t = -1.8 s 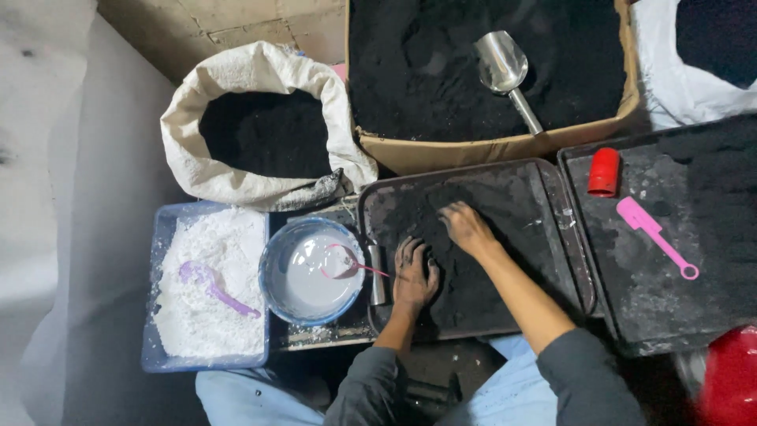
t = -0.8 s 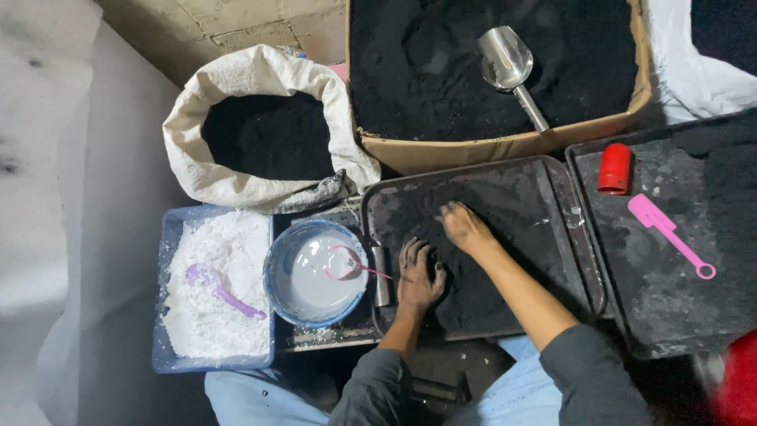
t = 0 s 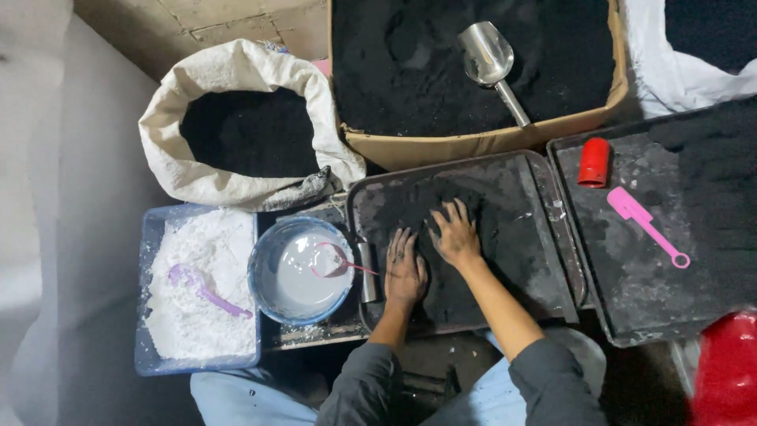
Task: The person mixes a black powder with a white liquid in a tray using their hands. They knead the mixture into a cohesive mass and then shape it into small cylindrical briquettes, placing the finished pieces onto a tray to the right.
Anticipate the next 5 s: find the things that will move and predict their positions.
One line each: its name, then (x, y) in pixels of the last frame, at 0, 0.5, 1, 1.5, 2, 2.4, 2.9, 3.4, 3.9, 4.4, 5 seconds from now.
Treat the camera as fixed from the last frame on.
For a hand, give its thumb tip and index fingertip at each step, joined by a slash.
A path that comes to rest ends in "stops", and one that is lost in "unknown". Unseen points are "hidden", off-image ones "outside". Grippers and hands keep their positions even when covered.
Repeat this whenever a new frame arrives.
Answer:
heap of black powder mixture: (433, 245) (435, 244) (436, 255) (442, 250) (437, 249) (456, 265) (436, 253) (435, 245) (435, 243) (438, 248) (430, 251)
left hand: (418, 257)/(415, 235) (415, 253)/(412, 233) (443, 278)/(411, 254) (439, 231)/(436, 211) (433, 216)/(430, 212) (429, 284)/(423, 247) (419, 274)/(412, 246) (419, 250)/(416, 227) (425, 221)/(425, 202) (442, 236)/(429, 244) (394, 254)/(401, 231)
right hand: (429, 228)/(432, 215) (447, 244)/(444, 222) (420, 230)/(417, 221) (438, 268)/(440, 233) (437, 243)/(434, 211) (461, 316)/(483, 247) (431, 264)/(414, 230) (432, 251)/(427, 219) (436, 213)/(433, 201) (444, 235)/(447, 241) (424, 272)/(439, 227)

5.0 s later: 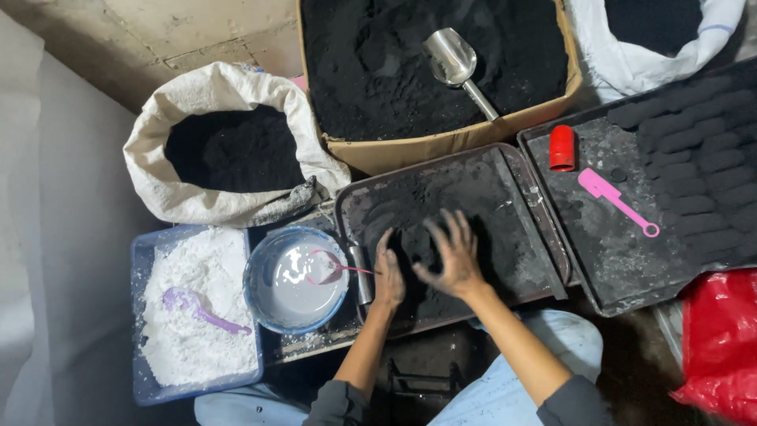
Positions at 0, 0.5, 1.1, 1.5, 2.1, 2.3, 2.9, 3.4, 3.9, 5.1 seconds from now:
left hand: (386, 252)/(390, 230) (408, 236)/(405, 219) (397, 260)/(396, 242) (420, 252)/(418, 233) (421, 269)/(415, 242) (417, 258)/(414, 245) (402, 252)/(407, 241) (411, 248)/(407, 244) (420, 248)/(405, 224) (408, 267)/(398, 245)
right hand: (416, 267)/(426, 222) (419, 238)/(411, 230) (415, 232)/(407, 223) (431, 263)/(428, 237) (432, 264)/(431, 248) (433, 265)/(431, 247) (436, 256)/(435, 245) (430, 247)/(444, 222) (432, 243)/(448, 217) (434, 247)/(432, 236)

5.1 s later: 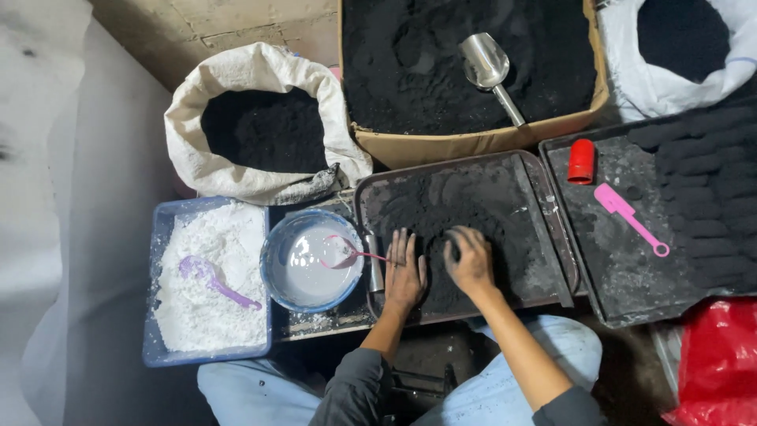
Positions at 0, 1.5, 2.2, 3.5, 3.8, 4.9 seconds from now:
left hand: (421, 258)/(414, 235) (408, 222)/(405, 205) (439, 242)/(435, 207) (420, 274)/(413, 249) (423, 275)/(413, 254) (318, 292)/(310, 294)
right hand: (448, 241)/(448, 231) (415, 183)/(405, 181) (441, 243)/(455, 210) (468, 229)/(465, 234) (408, 241)/(413, 229) (352, 251)/(360, 243)

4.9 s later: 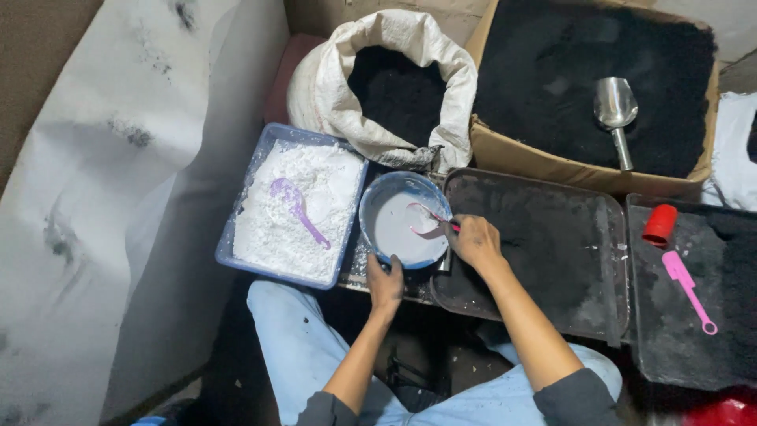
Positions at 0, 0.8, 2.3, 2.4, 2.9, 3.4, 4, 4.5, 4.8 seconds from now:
round blue bowl: (405, 220) (538, 187) (561, 231) (561, 234) (575, 237) (554, 230) (547, 212) (545, 215) (504, 201)
dark pink plastic spoon: (439, 224) (566, 204) (562, 254) (561, 257) (560, 257) (558, 254) (554, 262) (523, 260) (530, 268)
left hand: (394, 255)/(382, 255) (497, 213)/(494, 199) (515, 245)/(515, 244) (515, 247)/(516, 246) (519, 245)/(550, 244) (511, 247)/(509, 247) (506, 237)/(504, 234) (503, 239)/(501, 236) (476, 238)/(470, 230)
right hand: (448, 226)/(452, 224) (582, 226)/(584, 215) (578, 282)/(586, 276) (575, 284)/(584, 282) (576, 285)/(588, 283) (576, 282)/(587, 277) (577, 290)/(579, 289) (547, 282)/(549, 283) (557, 295)/(553, 295)

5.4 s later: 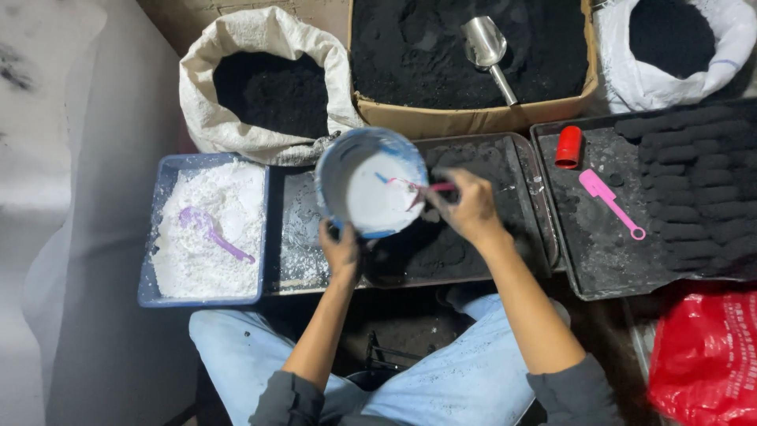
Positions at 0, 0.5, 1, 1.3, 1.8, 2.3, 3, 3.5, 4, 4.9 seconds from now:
round blue bowl: (371, 183) (306, 224) (307, 213) stops
dark pink plastic spoon: (421, 191) (347, 195) stops
heap of black powder mixture: (435, 228) (435, 228) (435, 220) (434, 220) (438, 217) (441, 217) (440, 218) (443, 214) (444, 221) (441, 210)
left hand: (356, 221)/(341, 214) (307, 252)/(291, 259) (345, 274)/(340, 271) (354, 268)/(350, 262) (350, 266)/(344, 262) (351, 264)/(344, 261) (350, 265)/(343, 263) (351, 267)/(342, 266) (344, 273)/(343, 266) (431, 189)/(437, 176)
right hand: (427, 190)/(433, 175) (492, 229)/(495, 228) (413, 260)/(464, 210) (430, 241)/(446, 211) (398, 230)/(408, 187) (439, 213)/(442, 203) (423, 201)/(430, 198) (407, 230)/(413, 199) (424, 213)/(425, 194) (441, 198)/(438, 187)

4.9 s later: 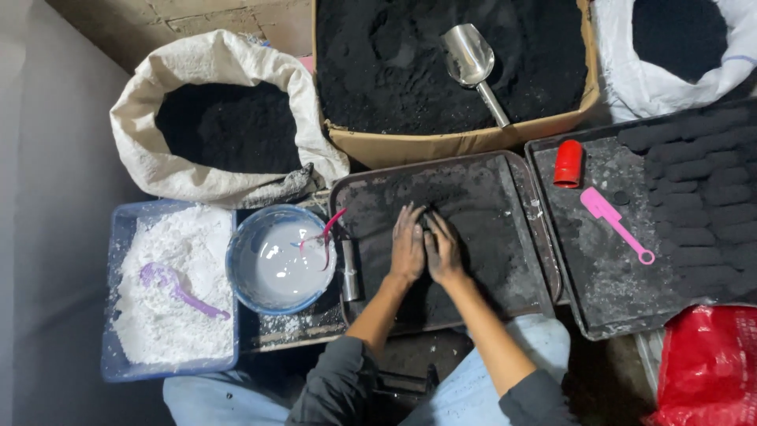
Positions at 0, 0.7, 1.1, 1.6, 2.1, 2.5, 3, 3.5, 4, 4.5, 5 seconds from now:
left hand: (416, 226)/(422, 207) (414, 205)/(418, 207) (414, 237)/(414, 215) (402, 260)/(390, 234) (413, 227)/(416, 218) (418, 234)/(421, 228) (424, 232)/(420, 217) (420, 211)/(414, 225) (415, 236)/(420, 230) (413, 235)/(419, 233) (423, 242)/(427, 237)
right hand: (429, 233)/(425, 217) (423, 227)/(435, 209) (428, 237)/(422, 216) (407, 225)/(397, 217) (419, 245)/(421, 231) (434, 229)/(437, 227) (431, 244)/(428, 222) (442, 208)/(436, 202) (409, 271)/(439, 212) (436, 234)/(455, 199) (429, 262)/(440, 230)

